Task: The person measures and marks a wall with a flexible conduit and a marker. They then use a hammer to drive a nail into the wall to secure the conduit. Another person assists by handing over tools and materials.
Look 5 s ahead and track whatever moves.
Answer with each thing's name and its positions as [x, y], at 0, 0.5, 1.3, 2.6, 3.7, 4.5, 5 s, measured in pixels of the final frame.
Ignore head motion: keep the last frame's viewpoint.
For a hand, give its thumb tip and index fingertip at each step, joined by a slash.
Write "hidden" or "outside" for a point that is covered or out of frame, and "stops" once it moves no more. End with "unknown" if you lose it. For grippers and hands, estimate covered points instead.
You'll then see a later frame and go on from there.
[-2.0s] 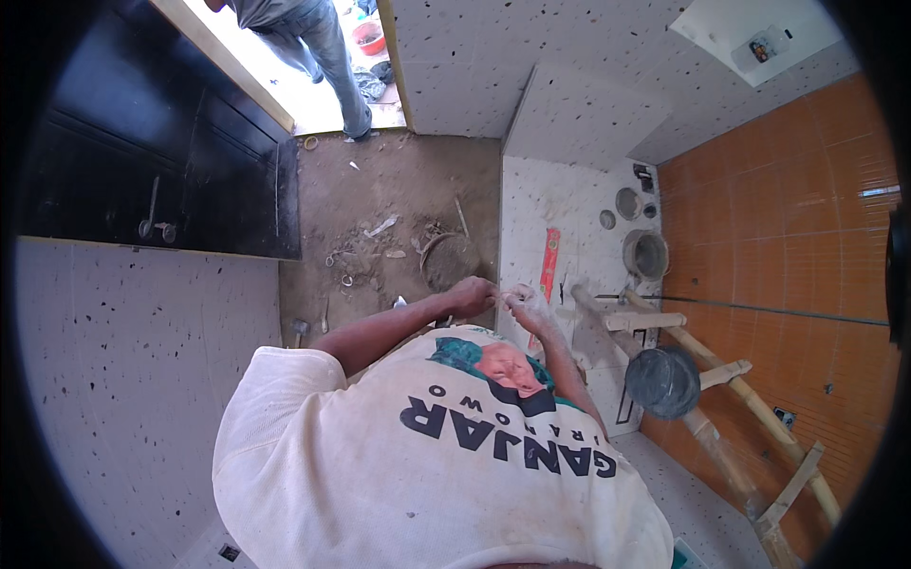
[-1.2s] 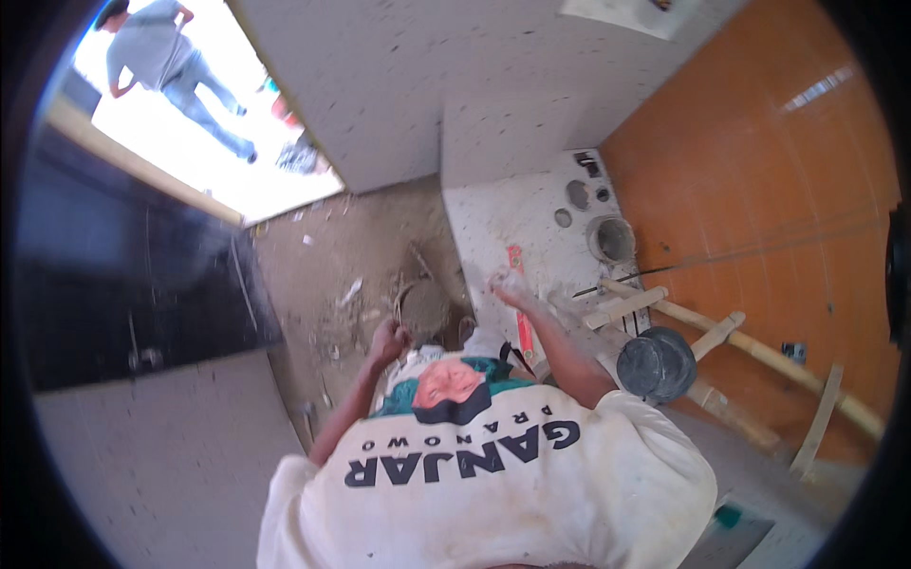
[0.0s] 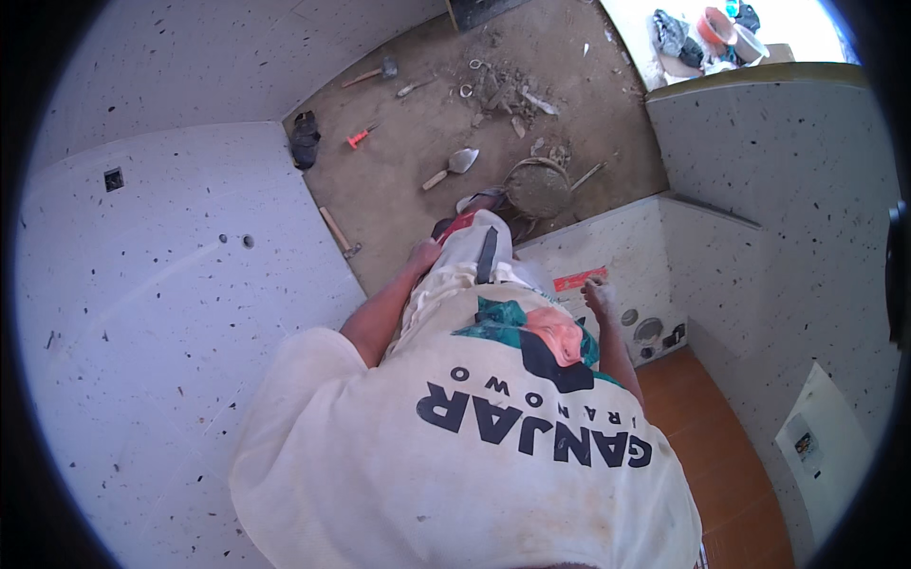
black marker with white end: [555, 307] [555, 307] [555, 307] [555, 307] [555, 307] [553, 299] [545, 247]
left hand: [437, 247]/[433, 251] [465, 247]/[467, 249] [457, 215]/[457, 227] [536, 136]/[531, 132] [483, 179]/[482, 175] [493, 208]/[494, 203] [489, 202]/[489, 196]
right hand: [586, 279]/[581, 280] [612, 270]/[610, 270] [596, 243]/[595, 243] [472, 275]/[460, 272] [500, 290]/[496, 290] [541, 301]/[540, 304] [523, 231]/[519, 227]

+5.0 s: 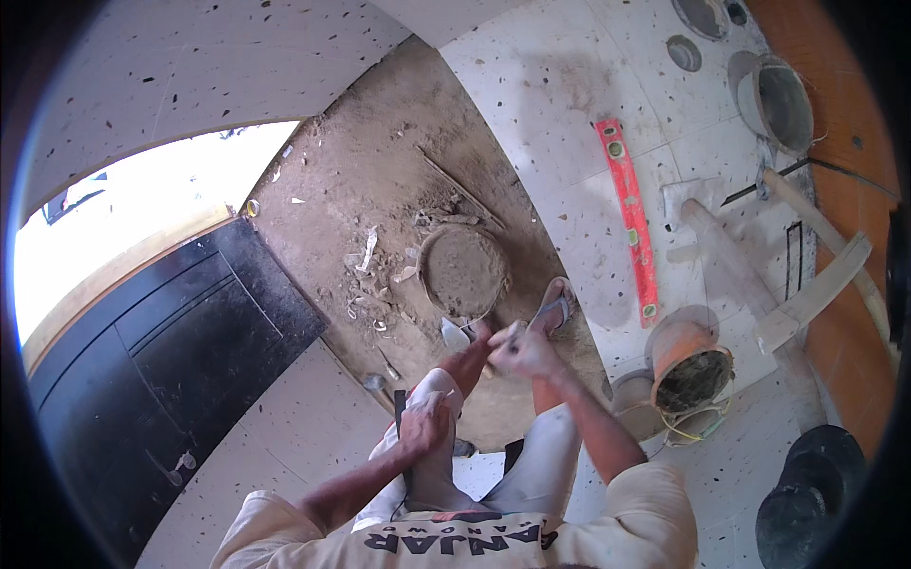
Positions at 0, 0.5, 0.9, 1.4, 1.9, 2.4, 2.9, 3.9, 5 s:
black marker with white end: [512, 339] [544, 294] [622, 218] [593, 341] [646, 267] [506, 376] [487, 317] [446, 167] [379, 198]
left hand: [446, 407]/[444, 396] [459, 414]/[448, 402] [455, 415]/[447, 405] [452, 419]/[447, 410] [427, 484]/[423, 477] [432, 508]/[433, 501] [413, 470]/[413, 463] [477, 447]/[483, 441] [494, 438]/[503, 438]
right hand: [499, 348]/[498, 343] [527, 301]/[527, 311] [605, 210]/[598, 224] [584, 333]/[590, 335] [631, 276]/[637, 278] [514, 369]/[527, 363] [491, 320]/[517, 312] [462, 191]/[484, 178] [405, 217]/[433, 198]

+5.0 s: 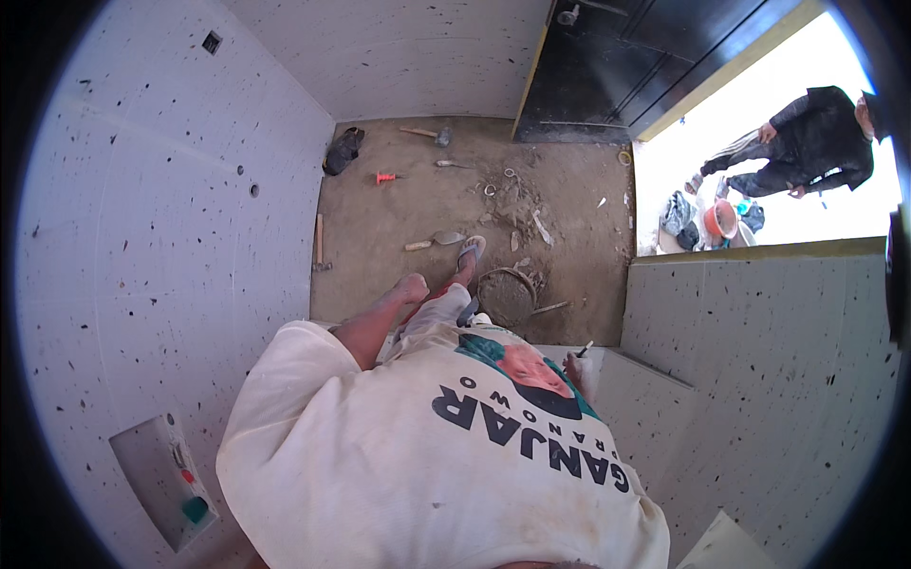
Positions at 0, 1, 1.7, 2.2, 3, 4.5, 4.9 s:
black marker with white end: [584, 350] [586, 339] [593, 330] [588, 335] [593, 333] [587, 327] [578, 330]
left hand: [425, 294]/[417, 294] [438, 289]/[432, 291] [451, 290]/[440, 289] [444, 289]/[436, 286] [447, 291]/[439, 293] [435, 300]/[428, 299] [424, 293]/[424, 296]
right hand: [572, 353]/[569, 360] [573, 347]/[573, 348] [581, 334]/[578, 341] [575, 338]/[573, 344] [578, 335]/[576, 338] [573, 331]/[572, 339] [564, 334]/[563, 341]

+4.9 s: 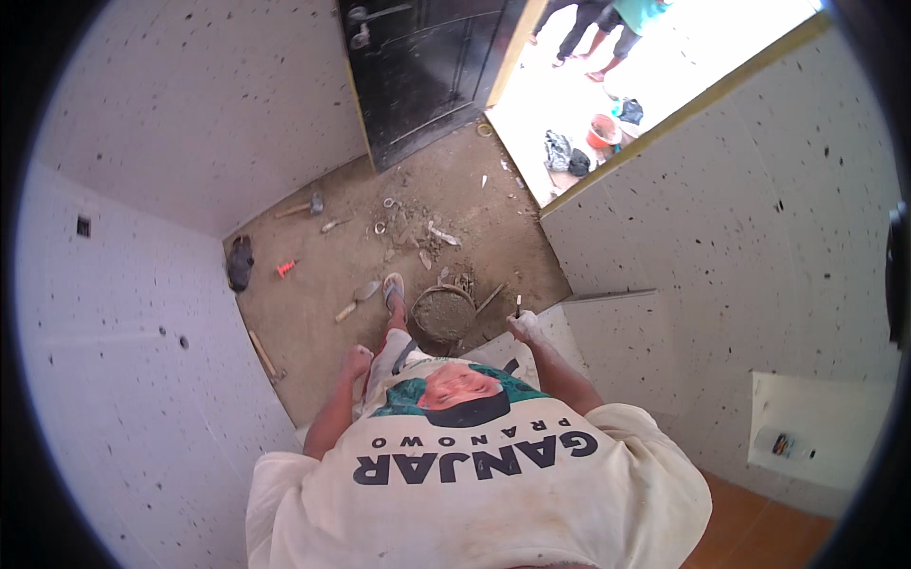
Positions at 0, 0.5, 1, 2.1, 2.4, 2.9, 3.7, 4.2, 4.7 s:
black marker with white end: [518, 307] [512, 310] [518, 315] [519, 319] [539, 323] [542, 319] [532, 323] [498, 309] [482, 301]
left hand: [367, 353]/[369, 355] [360, 346]/[362, 347] [357, 371]/[356, 367] [358, 349]/[358, 345] [379, 348]/[380, 342] [408, 333]/[408, 326] [384, 331]/[385, 322] [291, 347]/[301, 338] [229, 249]/[245, 244]
right hand: [508, 318]/[511, 325] [505, 325]/[508, 334] [507, 324]/[510, 333] [510, 330]/[513, 336] [527, 330]/[529, 337] [532, 327]/[535, 333] [517, 330]/[521, 336] [485, 312]/[486, 322] [465, 303]/[468, 311]

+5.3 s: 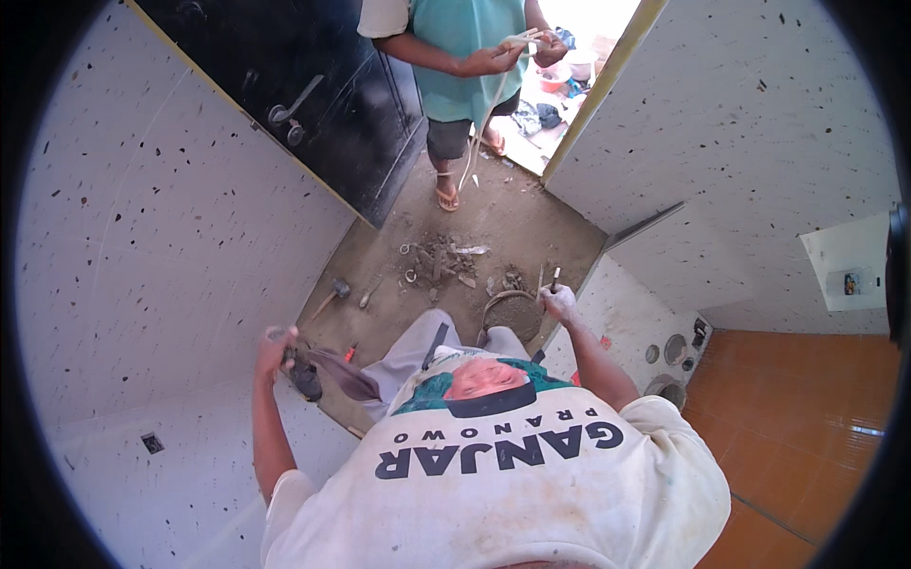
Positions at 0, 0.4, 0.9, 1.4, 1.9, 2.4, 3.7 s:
black marker with white end: [554, 282] [560, 264] [540, 250] [517, 230] [545, 258] [546, 278] [556, 269]
tape measure: [280, 341] [253, 227] [259, 145] [270, 156] [278, 147] [284, 147] [378, 123]
black door: [313, 92] [313, 92] [313, 92] [313, 92] [313, 92] [283, 37] [349, 12]
left hand: [297, 333]/[287, 333] [264, 216]/[255, 209] [274, 142]/[256, 129] [284, 157]/[275, 139] [289, 151]/[287, 133] [294, 149]/[291, 131] [384, 130]/[392, 111]
right hand: [542, 290]/[542, 294] [544, 270]/[542, 276] [522, 251]/[522, 256] [501, 234]/[502, 241] [527, 258]/[527, 264] [532, 278]/[529, 284] [544, 262]/[537, 268]

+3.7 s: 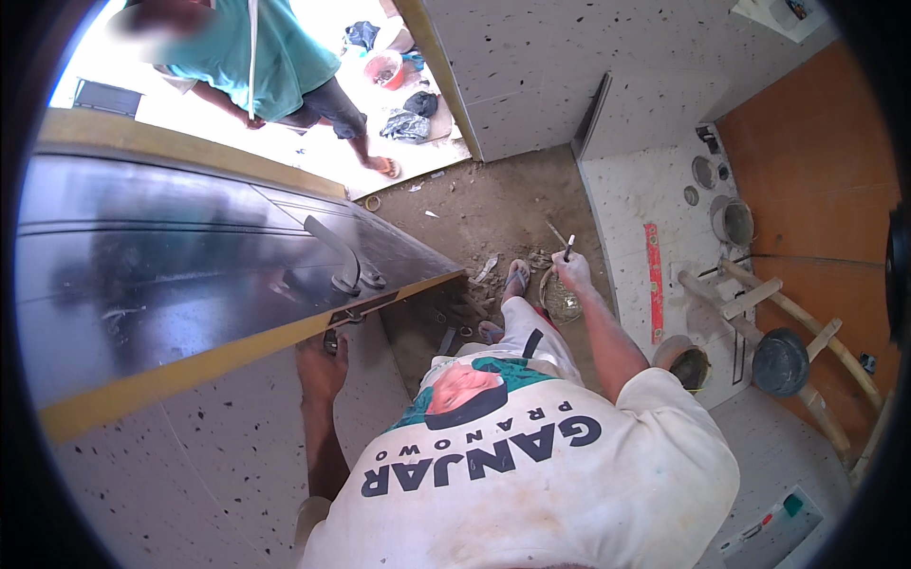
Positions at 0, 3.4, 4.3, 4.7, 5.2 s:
black marker with white end: [568, 249] [475, 176] [465, 163] [497, 155] [514, 173]
tape measure: [330, 341] hidden [450, 174] [452, 163] [378, 137]
black door: [199, 263] [364, 141] stops
right hand: [554, 254]/[553, 262] [469, 174]/[467, 180] [456, 169]/[452, 170] [489, 160]/[488, 164] [512, 169]/[509, 170]

